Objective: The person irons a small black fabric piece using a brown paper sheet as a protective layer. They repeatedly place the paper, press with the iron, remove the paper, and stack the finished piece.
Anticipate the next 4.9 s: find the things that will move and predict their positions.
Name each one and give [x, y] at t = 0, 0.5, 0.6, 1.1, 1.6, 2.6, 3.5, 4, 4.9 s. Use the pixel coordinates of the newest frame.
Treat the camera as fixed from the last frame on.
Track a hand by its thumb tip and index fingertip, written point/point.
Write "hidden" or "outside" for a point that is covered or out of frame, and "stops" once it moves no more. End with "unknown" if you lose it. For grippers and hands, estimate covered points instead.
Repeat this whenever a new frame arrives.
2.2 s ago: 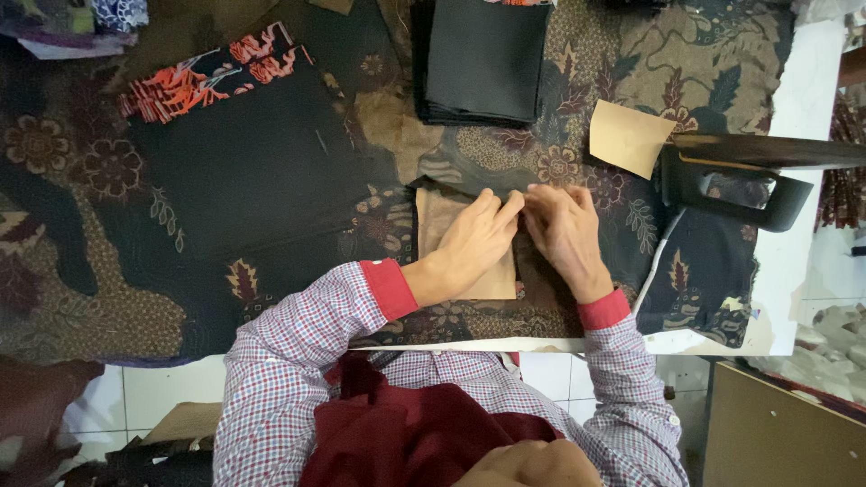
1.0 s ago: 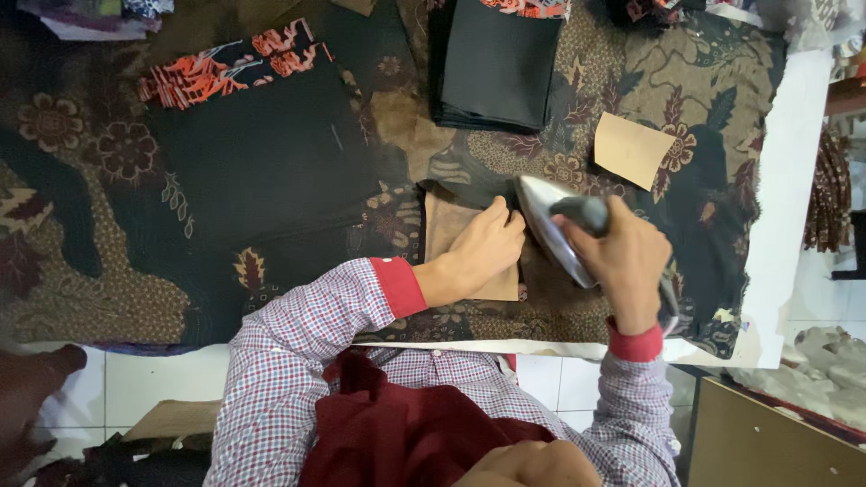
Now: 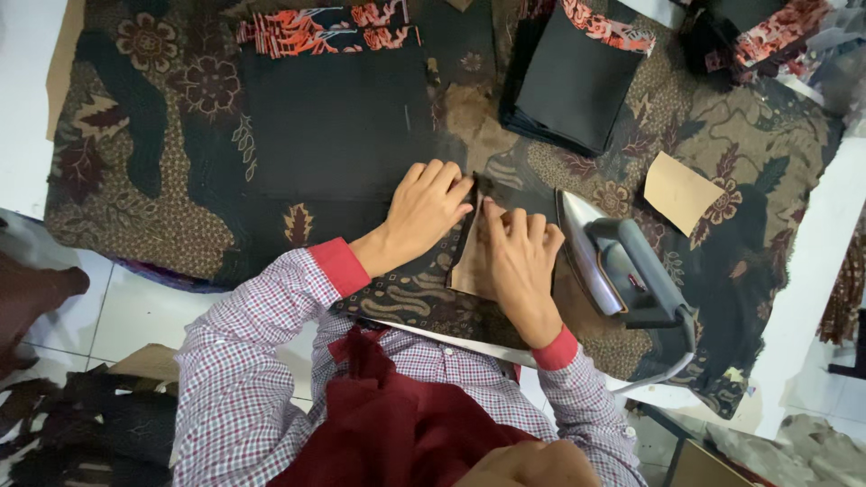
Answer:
clothes iron: [620, 264] [620, 264] [620, 264] [620, 264] [620, 264] [620, 264] [546, 184] [553, 192] [761, 282]
black fabric piece with orange trim: [507, 198] [516, 199] [519, 195] [515, 193] [516, 196] [528, 203] [508, 208] stops
left hand: [470, 209]/[470, 181] [466, 215]/[475, 190] [465, 212]/[477, 191] [464, 214]/[477, 198] [471, 230]/[475, 200] [472, 227]/[476, 191] [471, 230]/[468, 193] [467, 221]/[471, 191] [467, 237]/[474, 208]
right hand: [496, 235]/[491, 198] [492, 238]/[484, 201] [497, 225]/[503, 197] [486, 187]/[493, 176] [490, 190]/[487, 182] [571, 230]/[614, 209] [504, 192]/[551, 185] [508, 219]/[548, 197] [771, 276]/[766, 276]

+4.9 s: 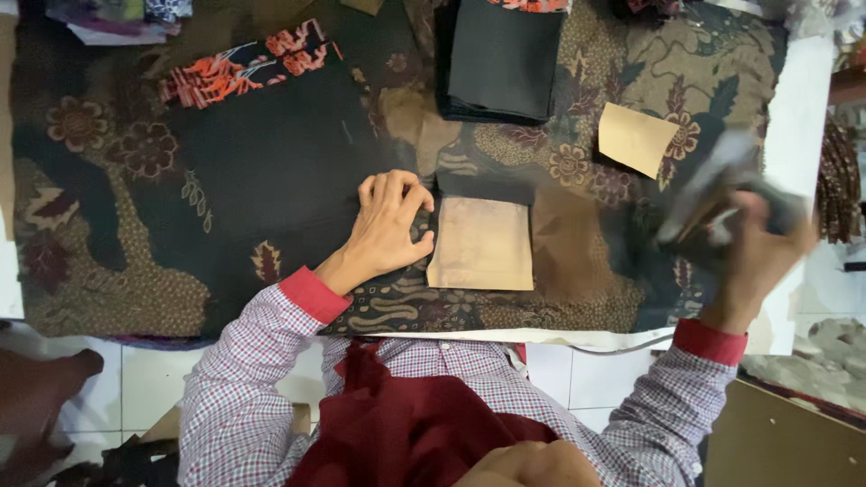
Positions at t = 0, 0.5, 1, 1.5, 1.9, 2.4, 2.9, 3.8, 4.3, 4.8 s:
clothes iron: [728, 210] [754, 209] stops
large brown paper sheet: [482, 243] [482, 243] [482, 243] [482, 243] [482, 243] [482, 243] [482, 243] [650, 136] [738, 132] [738, 132]
small tan paper card: [636, 139] [636, 139] [535, 164] [493, 219] [461, 177] [454, 212] [589, 171] [649, 172] [704, 173] [704, 173]
black fabric piece with orange trim: [483, 189] [483, 189] [483, 189] [483, 189] [483, 189] [483, 189] [483, 189] [483, 189] [453, 241] [455, 235]
left hand: [430, 237]/[427, 207] [432, 240]/[427, 210] [427, 239]/[423, 211] [427, 240]/[423, 211] [430, 242]/[431, 218] [427, 240]/[426, 189] [420, 221]/[443, 188] [421, 233]/[429, 205] [404, 287]/[417, 275] [431, 270]/[431, 266]
right hand: [744, 199]/[742, 199] [632, 228]/[656, 206] [545, 203]/[526, 166] [497, 246]/[472, 207] [463, 216]/[450, 172] [458, 249]/[436, 210] [583, 212]/[593, 167] [633, 224]/[637, 199] [518, 287]/[511, 268] [497, 305]/[510, 268]

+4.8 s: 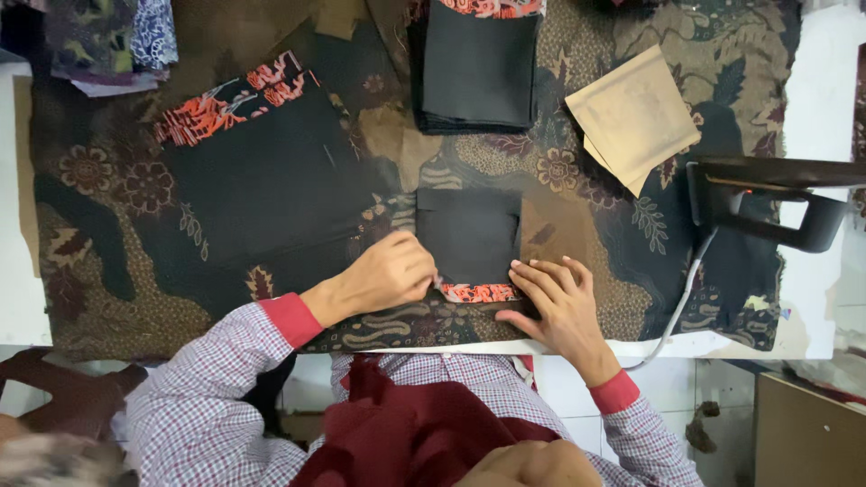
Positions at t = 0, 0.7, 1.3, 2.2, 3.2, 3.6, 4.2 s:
black fabric piece with orange trim: [470, 243] [500, 59] [494, 37] [492, 35] [491, 51] stops
left hand: [430, 278]/[430, 275] [446, 9]/[450, 11] outside [456, 70]/[451, 63] [484, 71]/outside [487, 80]/outside [485, 79]/outside
right hand: [503, 312]/[513, 273] [577, 14]/outside outside [547, 89]/[558, 65] outside/[564, 5] [537, 21]/outside [541, 39]/[555, 47]

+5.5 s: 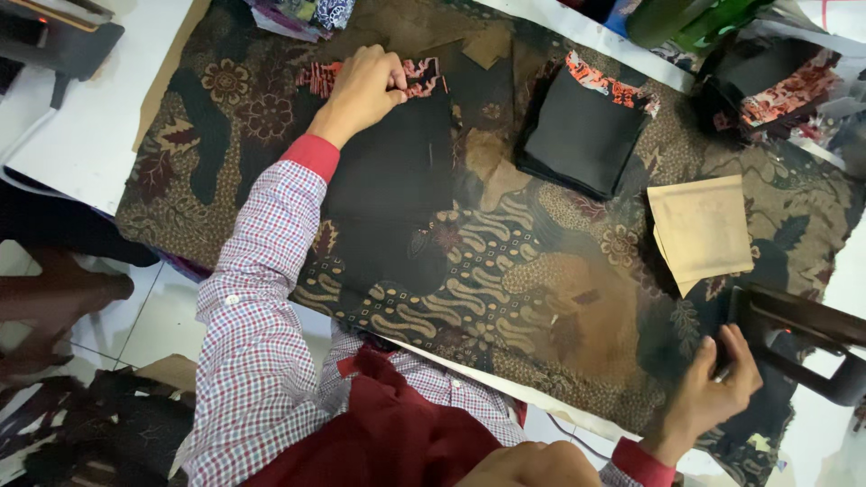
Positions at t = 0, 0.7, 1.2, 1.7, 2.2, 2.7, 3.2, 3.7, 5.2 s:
clothes iron: [798, 338] [798, 338] [785, 345] [612, 310] [651, 359] [808, 330] [754, 313] stops
large brown paper sheet: [701, 229] [701, 229] [701, 229] [701, 229] [701, 229] [701, 229] [690, 226] [688, 231] [522, 269]
black fabric piece with orange trim: [387, 149] [389, 171] [575, 284] [508, 263] [511, 266] [516, 266] [517, 274] [612, 254] [540, 214]
left hand: [404, 97]/[395, 86] [419, 116]/[405, 106] [580, 259]/[582, 246] [519, 213]/[513, 204] [517, 214]/[512, 206] [518, 219]/[514, 207] [516, 230]/[519, 213] [582, 286]/[594, 275] [485, 294]/[507, 232]
right hand: [704, 346]/[721, 334] [774, 369]/[823, 387] [804, 345]/[825, 347] [589, 296]/[629, 290] [635, 342]/[658, 333] [819, 345]/[821, 344] [639, 253]/[686, 243] [660, 264]/[671, 249] [538, 319]/[523, 288]

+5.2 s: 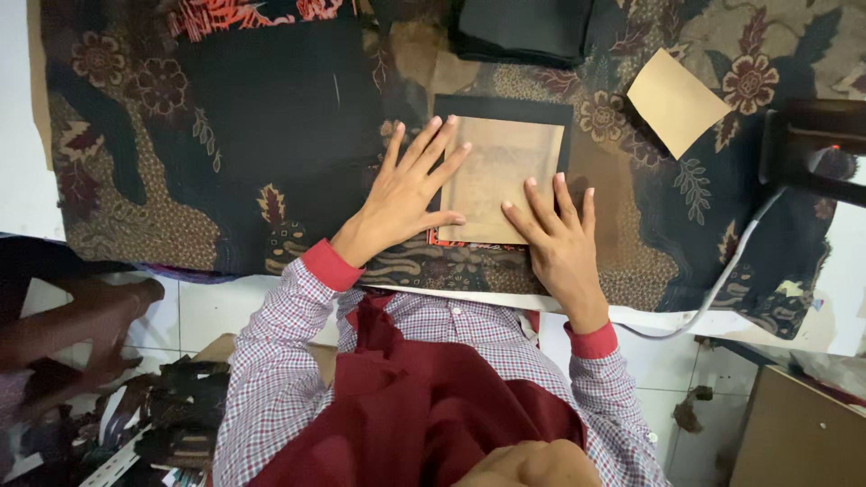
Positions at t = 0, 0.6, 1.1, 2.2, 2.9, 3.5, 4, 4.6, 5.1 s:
left hand: [462, 221]/[469, 143] [463, 231]/[464, 141] [464, 233]/[464, 143] [459, 242]/[465, 148] stops
right hand: [531, 230]/[505, 202] [525, 235]/[527, 204] [527, 235]/[525, 203] [532, 233]/[532, 201] [520, 257]/[536, 202] [522, 255]/[536, 204] [524, 253]/[535, 207] [538, 239]/[538, 205] [524, 255]/[537, 204]

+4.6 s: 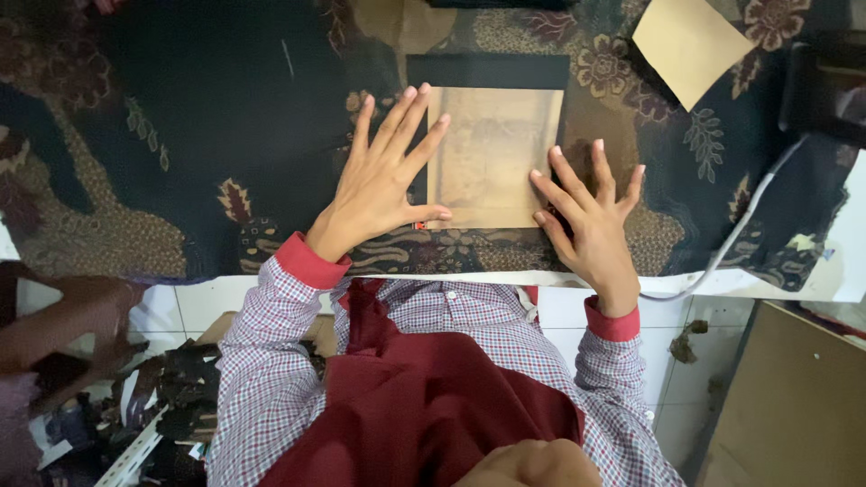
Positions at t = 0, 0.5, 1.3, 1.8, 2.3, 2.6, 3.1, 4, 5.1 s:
left hand: [452, 223]/[449, 115] [452, 222]/[447, 118] [453, 225]/[448, 118] [453, 228]/[447, 120] [453, 225]/[450, 121] [473, 224]/[501, 147] [509, 221]/[537, 133] [505, 219]/[533, 133] [516, 208]/[559, 166]
right hand: [534, 212]/[534, 174] [520, 231]/[533, 173] [524, 231]/[536, 176] [526, 230]/[534, 178] [539, 223]/[535, 179] [544, 217]/[540, 176] [539, 214]/[537, 173] [536, 213]/[536, 174] [547, 225]/[574, 201]

